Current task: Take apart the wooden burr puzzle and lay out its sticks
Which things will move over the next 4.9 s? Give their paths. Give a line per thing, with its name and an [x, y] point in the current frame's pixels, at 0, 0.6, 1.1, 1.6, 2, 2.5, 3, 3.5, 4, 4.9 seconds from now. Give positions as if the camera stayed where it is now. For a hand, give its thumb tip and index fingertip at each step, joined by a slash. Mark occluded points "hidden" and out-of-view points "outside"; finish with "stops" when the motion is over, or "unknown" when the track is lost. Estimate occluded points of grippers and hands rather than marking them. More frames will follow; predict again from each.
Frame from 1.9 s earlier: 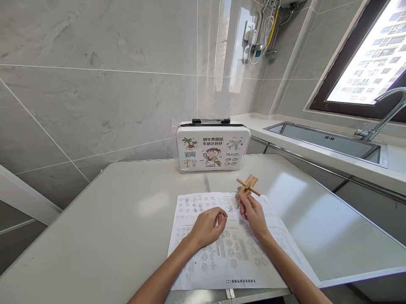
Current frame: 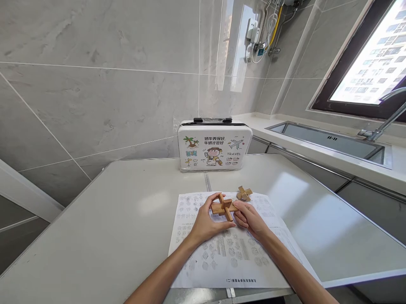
large wooden puzzle's notched slat: [225, 209] [225, 210] [227, 208] [229, 198] [230, 196] [225, 202] [223, 206] [225, 206] stops
flat wooden slat with side notch: [226, 203] [227, 204] [223, 203] [221, 207] [213, 197] [198, 198] [195, 197] [194, 202] stops
flat wooden slat with center slot: [226, 212] [227, 212] [226, 211] [227, 194] [228, 196] [222, 202] [220, 206] stops
left hand: [236, 227]/[223, 194] [237, 228]/[225, 196] [231, 221]/[223, 193] [224, 207]/[223, 203] [215, 198]/[215, 197] [202, 196]/[202, 200] [199, 194]/[197, 193] [231, 224]/[220, 191] stops

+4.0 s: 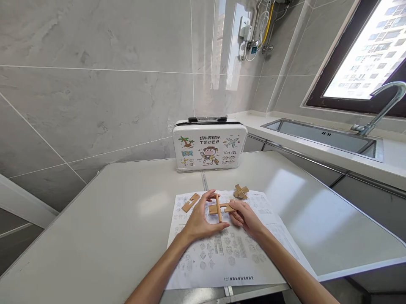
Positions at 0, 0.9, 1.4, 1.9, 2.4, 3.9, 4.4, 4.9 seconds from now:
flat wooden slat with center slot: [219, 208] [217, 208] [216, 208] [217, 207] [217, 208] [213, 213] stops
left hand: [228, 226]/[216, 191] [227, 223]/[214, 191] [225, 221]/[214, 191] [227, 225]/[214, 192] [226, 224]/[214, 191] [223, 225]/[218, 194] [222, 223]/[218, 196] [222, 226]/[223, 201]
right hand: [229, 202]/[238, 215] [231, 200]/[241, 214] [233, 199]/[244, 215] [234, 199]/[244, 212] [235, 199]/[246, 213] [228, 200]/[229, 208] [224, 205]/[227, 213] [219, 213]/[224, 217]

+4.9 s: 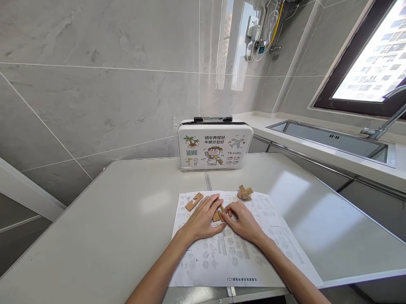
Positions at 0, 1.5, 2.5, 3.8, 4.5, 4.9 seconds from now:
large wooden puzzle's notched slat: [224, 212] hidden [195, 199] stops
flat wooden slat with center slot: [216, 215] hidden [187, 204] stops
small wooden burr puzzle: [245, 193] [245, 193] [245, 193] [235, 190] [222, 204] [220, 203]
left hand: [225, 225]/[227, 201] [199, 202]/[204, 195] [224, 221]/[231, 203] [222, 219]/[227, 205] [226, 214]/[223, 196] [225, 214]/[221, 194]
right hand: [223, 213]/[227, 217] [225, 212]/[225, 216] [226, 207]/[226, 212] [233, 195]/[233, 194] [232, 203]/[232, 210] [228, 206]/[222, 206]

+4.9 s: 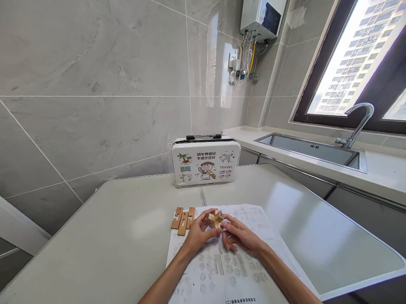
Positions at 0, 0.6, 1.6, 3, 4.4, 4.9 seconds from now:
left hand: [221, 231]/[217, 210] [224, 225]/[219, 213] [217, 218]/[220, 220] [220, 224]/[214, 208] [210, 225]/[207, 209] [218, 232]/[215, 214]
right hand: [223, 222]/[218, 223] [222, 220]/[221, 217] [223, 233]/[218, 212] [221, 224]/[221, 211] [226, 213]/[227, 216] [226, 216]/[225, 213]

